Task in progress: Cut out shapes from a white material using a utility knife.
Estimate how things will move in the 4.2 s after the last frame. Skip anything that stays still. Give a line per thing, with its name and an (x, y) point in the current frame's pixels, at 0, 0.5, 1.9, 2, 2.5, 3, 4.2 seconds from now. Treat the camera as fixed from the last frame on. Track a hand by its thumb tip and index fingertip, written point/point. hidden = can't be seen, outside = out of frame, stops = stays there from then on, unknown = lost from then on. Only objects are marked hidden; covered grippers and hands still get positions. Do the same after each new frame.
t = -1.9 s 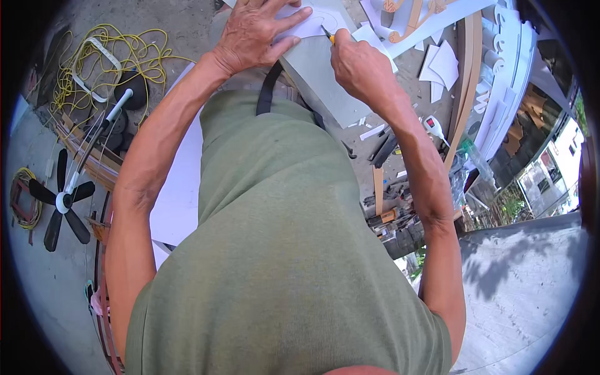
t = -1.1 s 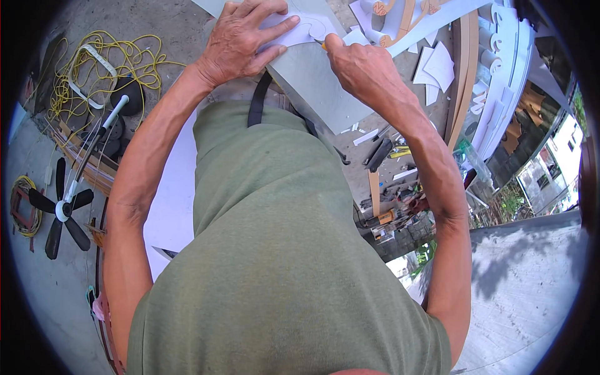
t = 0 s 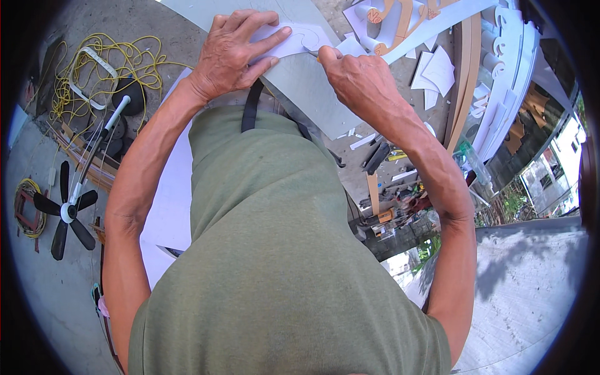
yellow and black utility knife: (321, 56) (323, 59) (346, 71) (348, 74) (408, 78) (345, 95) (308, 51)
white board piece with traced scroll pattern: (289, 40) (290, 41) (276, 57) (279, 60) (301, 52) (298, 43) hidden
left hand: (268, 60)/(290, 32) (269, 60)/(291, 32) (278, 45)/(280, 32) (282, 48)/(284, 30) (286, 58)/(289, 40) (288, 40)/(281, 29) unknown
right hand: (336, 66)/(339, 65) (339, 68)/(342, 66) (342, 79)/(348, 66) (348, 82)/(355, 68) (392, 73)/(408, 63) (339, 76)/(342, 75) (300, 59)/(312, 61)

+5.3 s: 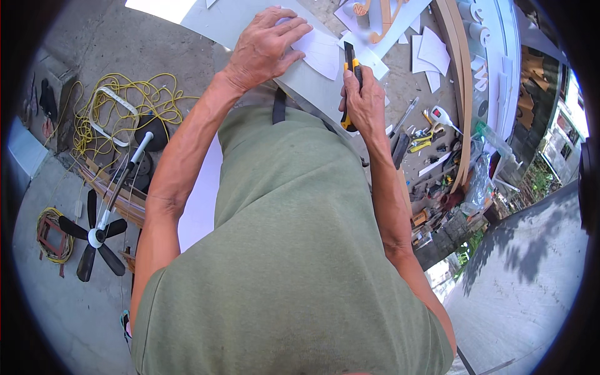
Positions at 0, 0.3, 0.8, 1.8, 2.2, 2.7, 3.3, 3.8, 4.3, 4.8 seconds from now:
yellow and black utility knife: (352, 84) (346, 89) (343, 65) (338, 62) (338, 57) (335, 54) (343, 63) (339, 62) (340, 48) (338, 59)
white board piece with traced scroll pattern: (310, 45) (309, 48) (305, 48) (307, 49) (308, 50) (306, 49) (308, 50) (307, 50) (312, 62) (312, 63)
left hand: (301, 52)/(311, 23) (294, 53)/(311, 32) (288, 59)/(302, 35) unknown
right hand: (346, 71)/(348, 78) (341, 78)/(343, 82) (336, 69)/(347, 73) (332, 69)/(342, 70) (334, 67)/(343, 68) (338, 69)/(343, 67) (343, 63)/(348, 66) (338, 67)/(345, 68) (351, 55)/(353, 56) (342, 70)/(348, 71)

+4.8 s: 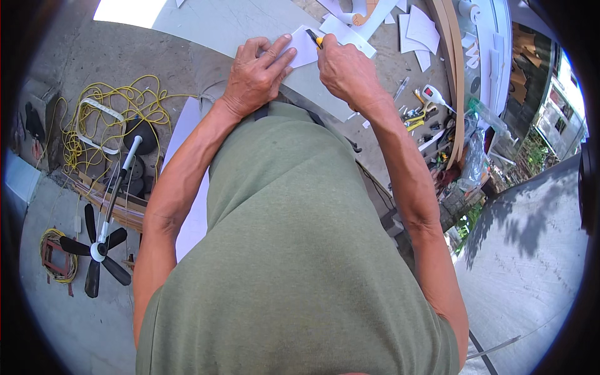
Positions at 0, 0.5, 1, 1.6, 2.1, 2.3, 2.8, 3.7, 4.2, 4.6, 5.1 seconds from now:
yellow and black utility knife: (322, 44) (321, 44) (319, 49) (339, 72) (320, 74) (315, 76) (322, 72) (315, 73) (310, 84) (309, 90) (308, 99)
white board piece with traced scroll pattern: (294, 51) (296, 50) (296, 51) (302, 62) stops
left hand: (287, 69)/(295, 51) (285, 68)/(295, 51) (285, 69)/(295, 51) (281, 90)/(296, 65) (283, 92)/(294, 68) (283, 91)/(294, 68) (282, 90)/(295, 68) (283, 90)/(295, 73) stops
right hand: (326, 56)/(333, 56) (325, 55)/(333, 55) (320, 61)/(329, 61) (321, 57)/(334, 68) (311, 62)/(323, 70) (309, 65)/(321, 73) (315, 63)/(328, 69) (305, 78)/(319, 79) (304, 88)/(314, 91) (302, 91)/(312, 97) (301, 94)/(310, 102)

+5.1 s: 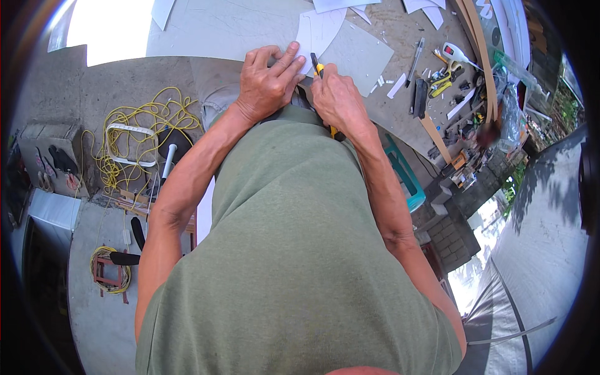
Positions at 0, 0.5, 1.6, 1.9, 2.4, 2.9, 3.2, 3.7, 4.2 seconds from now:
yellow and black utility knife: (323, 80) (336, 65) (340, 78) (334, 74) (331, 75) (332, 89) (333, 89) (337, 67) (333, 71)
left hand: (299, 75)/(301, 59) (314, 77)/(326, 32) unknown
right hand: (315, 77)/(326, 82) (342, 74)/(349, 75) (330, 75)/(344, 78) (329, 78)/(340, 80) (326, 82)/(336, 84) (322, 84)/(330, 88) (324, 80)/(333, 87) (337, 75)/(347, 75) (335, 82)/(343, 81)

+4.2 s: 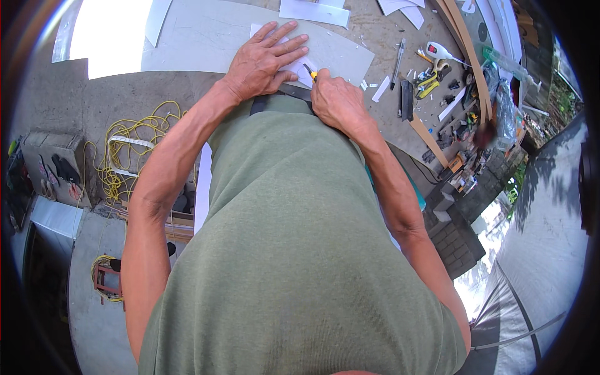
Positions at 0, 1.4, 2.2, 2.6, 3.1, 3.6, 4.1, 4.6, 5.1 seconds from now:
yellow and black utility knife: (316, 78) (325, 75) (349, 57) (347, 59) (343, 67) (348, 67) (344, 64) (348, 66) (341, 62)
white board piece with traced scroll pattern: (291, 57) (291, 51) (296, 38) (301, 53) (301, 49) (304, 48) (301, 47) (304, 48) (300, 44)
left hand: (295, 76)/(307, 47) (295, 68)/(304, 35) (290, 39)/(284, 29) (298, 53)/(295, 39) (297, 49)/(293, 35) (305, 79)/(298, 47) (307, 77)/(297, 47) (311, 80)/(302, 46) (302, 69)/(292, 39)
right hand: (318, 88)/(326, 87) (320, 82)/(332, 80) (323, 50)/(326, 39) (317, 57)/(325, 50) (317, 65)/(320, 59) (322, 64)/(326, 59) (319, 62)/(324, 57) (326, 67)/(328, 60) (318, 61)/(322, 59)

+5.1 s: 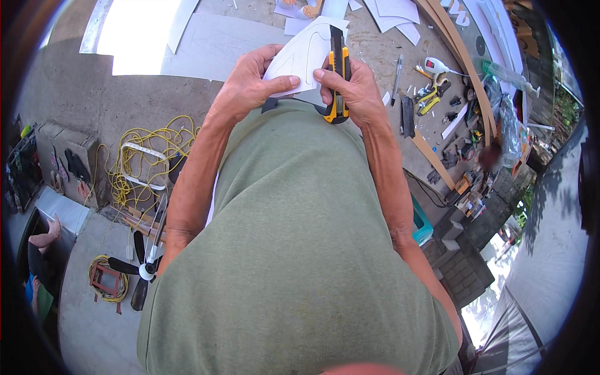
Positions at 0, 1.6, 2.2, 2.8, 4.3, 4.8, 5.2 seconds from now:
yellow and black utility knife: (337, 74) (339, 93) (359, 73) (292, 73) (282, 73) (295, 79) (296, 76)
white board piece with traced scroll pattern: (301, 58) (269, 83) (272, 55) (251, 55) (253, 50) stops
left hand: (301, 80)/(295, 55) (237, 83)/(249, 73) (250, 79)/(249, 72) (258, 92)/(228, 91) (265, 76)/(255, 60) stops
right hand: (317, 73)/(321, 73) (328, 98)/(333, 95) (347, 66)/(345, 68) (287, 80)/(301, 80) (278, 81)/(292, 78) (286, 80)/(301, 79) (288, 78)/(304, 76)

